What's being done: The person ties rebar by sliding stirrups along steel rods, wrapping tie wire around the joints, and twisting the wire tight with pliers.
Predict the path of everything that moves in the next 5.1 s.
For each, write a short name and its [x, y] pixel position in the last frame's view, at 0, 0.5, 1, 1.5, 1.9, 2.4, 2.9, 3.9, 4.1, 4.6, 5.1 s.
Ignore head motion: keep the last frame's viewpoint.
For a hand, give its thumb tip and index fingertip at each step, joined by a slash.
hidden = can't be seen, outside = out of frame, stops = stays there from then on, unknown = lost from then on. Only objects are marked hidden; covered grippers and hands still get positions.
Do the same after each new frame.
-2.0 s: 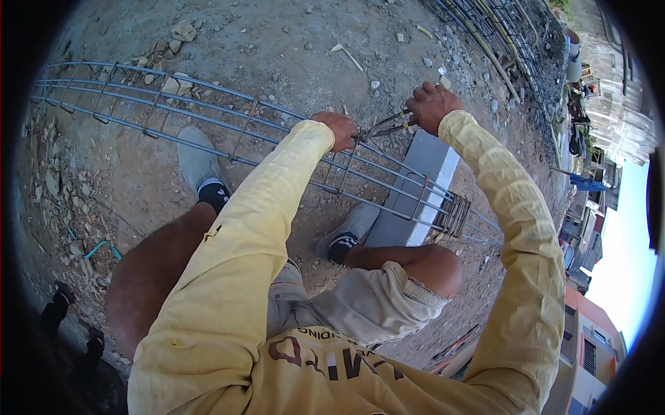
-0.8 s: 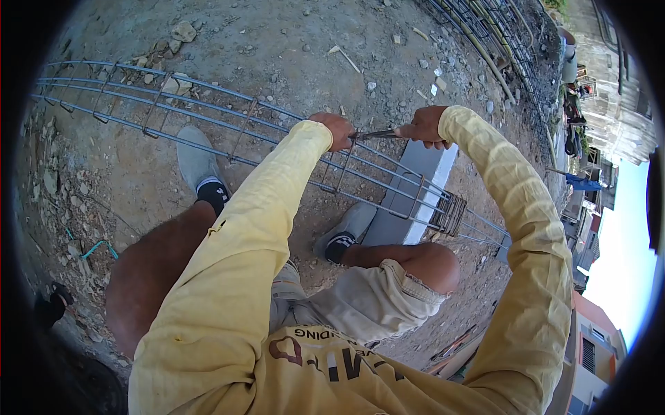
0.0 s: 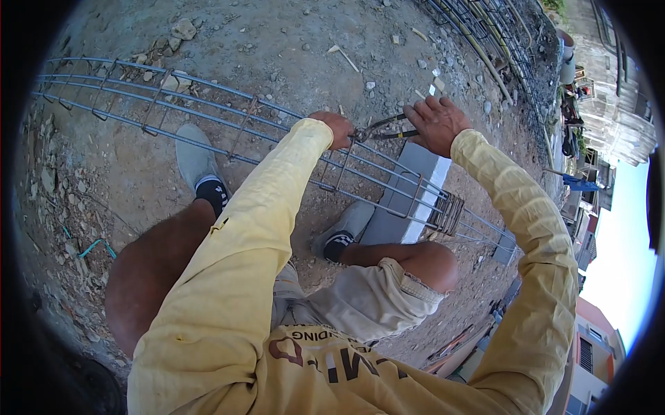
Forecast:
metal pliers: [384, 129] [381, 132] [385, 136] [384, 138] [387, 134] [411, 139] [415, 132] [414, 125] [416, 131] [420, 152] [393, 137]
left hand: [346, 144]/[347, 134] [346, 144]/[348, 136] [346, 145]/[347, 135] [346, 144]/[347, 136] [358, 133]/[361, 119] [412, 150]/[407, 126] [412, 140]/[408, 119] [414, 145]/[405, 136] [410, 146]/[409, 127] [412, 162]/[410, 150] [415, 144]/[411, 113]
right hand: [413, 138]/[412, 112] [403, 131]/[427, 131] [420, 148]/[419, 123] [405, 147]/[422, 145] [405, 142]/[428, 138] [426, 155]/[417, 132] [428, 128]/[426, 119] [428, 125]/[418, 111] [433, 136]/[428, 129] [428, 165]/[429, 154] [425, 135]/[428, 130]

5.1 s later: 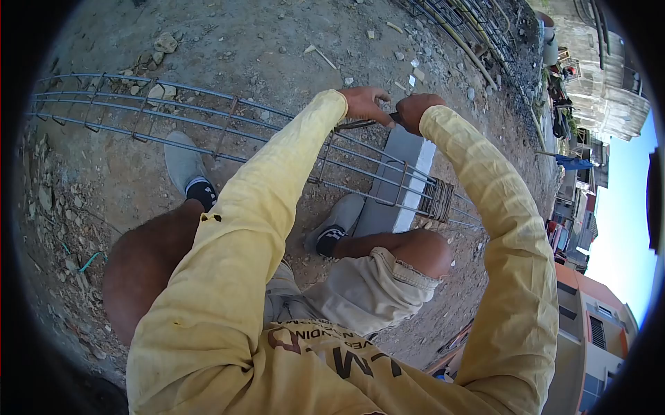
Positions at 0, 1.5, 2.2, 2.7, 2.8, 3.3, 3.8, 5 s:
metal pliers: [369, 122] [386, 154] [425, 137] [407, 201] [402, 209] [361, 198] [373, 230] hidden
left hand: [391, 127]/[386, 99] [309, 194]/[306, 190] [326, 214]/[322, 206] [325, 213]/[317, 204] [327, 216]/[318, 207] [348, 249]/[338, 238] [332, 281]/[325, 272] [321, 260]/[314, 255]
right hand: [401, 119]/[405, 114] [406, 149]/[405, 141] [431, 141]/[431, 141] [437, 194]/[430, 190] [429, 196]/[422, 194] [360, 213]/[364, 204] [412, 241]/[413, 227] [348, 288]/[352, 286]

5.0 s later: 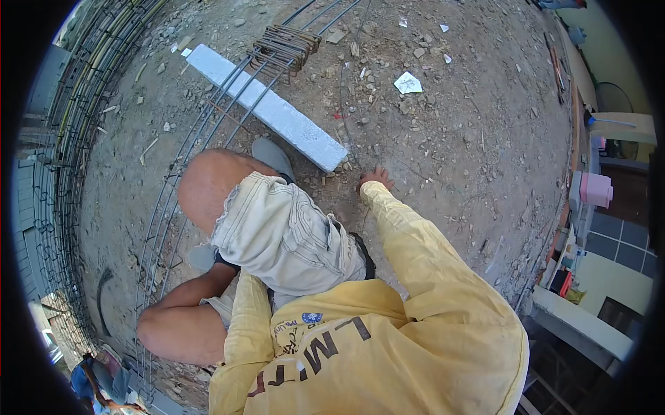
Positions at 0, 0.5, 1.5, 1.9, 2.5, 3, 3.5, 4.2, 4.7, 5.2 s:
length of thin tie wire: [348, 140] [393, 144] [373, 148] [373, 143] [441, 106] [249, 154] [220, 132] [307, 20] [218, 50] [257, 91]
left hand: [258, 229]/[259, 228] [246, 245]/[248, 243] [258, 242]/[260, 242] [257, 235]/[258, 234] [200, 196]/[205, 187] [169, 64]/[208, 40] [117, 133]/[132, 114] [280, 135]/[281, 116] [256, 183]/[255, 177] [279, 166]/[269, 160]
right hand: [360, 187]/[365, 177] [398, 157]/[402, 152] [367, 154]/[375, 143] [367, 146]/[373, 139] [466, 87]/[460, 77] [290, 201]/[280, 180] [375, 159]/[369, 148] unknown

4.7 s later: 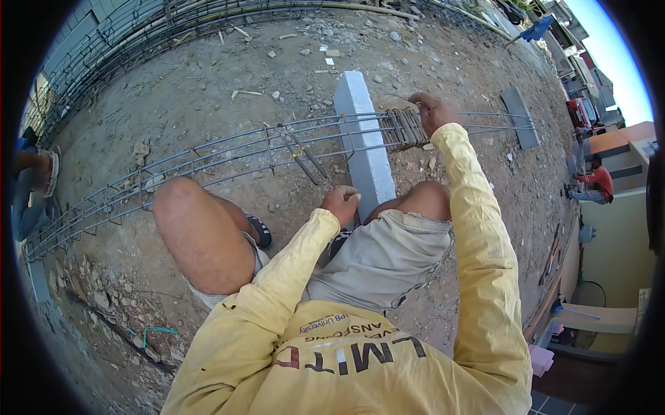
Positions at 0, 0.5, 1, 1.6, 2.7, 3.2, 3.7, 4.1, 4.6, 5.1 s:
length of thin tie wire: [400, 100] [379, 139] [361, 144] [358, 152] [357, 154] [350, 150] [348, 149] [351, 151] [355, 156] [354, 156]
left hand: [358, 196]/[353, 192] [364, 200]/[354, 190] [370, 174]/[352, 158] [356, 159]/[354, 165] [358, 161]/[356, 164] [343, 144]/[340, 144] [342, 148]/[333, 151] [345, 155]/[337, 156] [358, 147]/[343, 159] [359, 147]/[347, 161]
right hand: [422, 105]/[413, 99] [389, 142]/[382, 139] [367, 135]/[365, 135] [373, 130]/[372, 131] [361, 152]/[356, 150] [357, 149]/[360, 148] [354, 146]/[360, 145] [355, 146]/[361, 145] [356, 160]/[355, 157] [360, 161]/[359, 156]

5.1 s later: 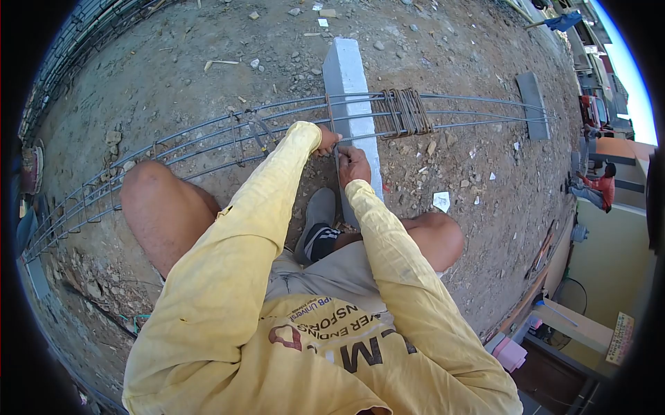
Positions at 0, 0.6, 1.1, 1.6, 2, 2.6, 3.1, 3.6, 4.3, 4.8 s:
metal pliers: [261, 133] [261, 133] [261, 133] [261, 133] [261, 133] [261, 133] [261, 133] [261, 133] [261, 133] [269, 162]
left hand: [343, 137]/[328, 151] [340, 138]/[328, 140] [338, 143]/[331, 142] [338, 138]/[328, 142] [339, 140]/[328, 145] [337, 140]/[328, 143] [338, 141]/[329, 144] [338, 139]/[330, 145] [329, 125]/[322, 125] [267, 139]/[253, 134]
right hand: [343, 157]/[342, 149] [339, 155]/[339, 151] [342, 157]/[342, 152] [343, 153]/[342, 149] [338, 162]/[339, 154] [341, 144]/[337, 152] [342, 153]/[348, 150] [334, 155]/[339, 149] [336, 147]/[347, 138] [284, 178]/[285, 157]

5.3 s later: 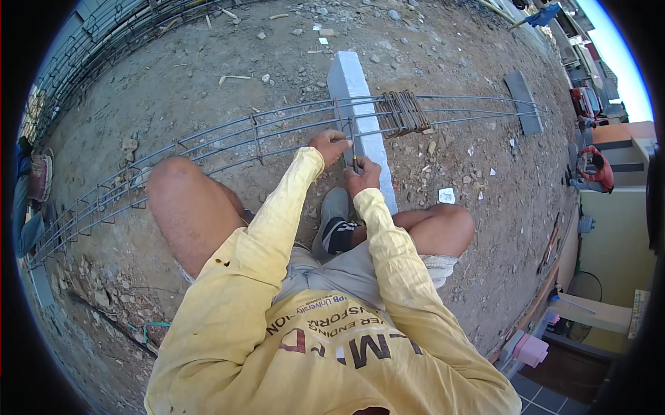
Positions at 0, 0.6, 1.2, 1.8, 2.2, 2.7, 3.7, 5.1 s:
metal pliers: [353, 150] [390, 163] [366, 166] [363, 162] [362, 158] [361, 163] [357, 165] [365, 162]
right hand: [347, 174]/[354, 163] [376, 179]/[384, 178] [369, 201]/[370, 183] [369, 189]/[367, 178] [370, 182]/[368, 174] [364, 179]/[378, 173] [354, 184]/[366, 184] [367, 182]/[381, 184]

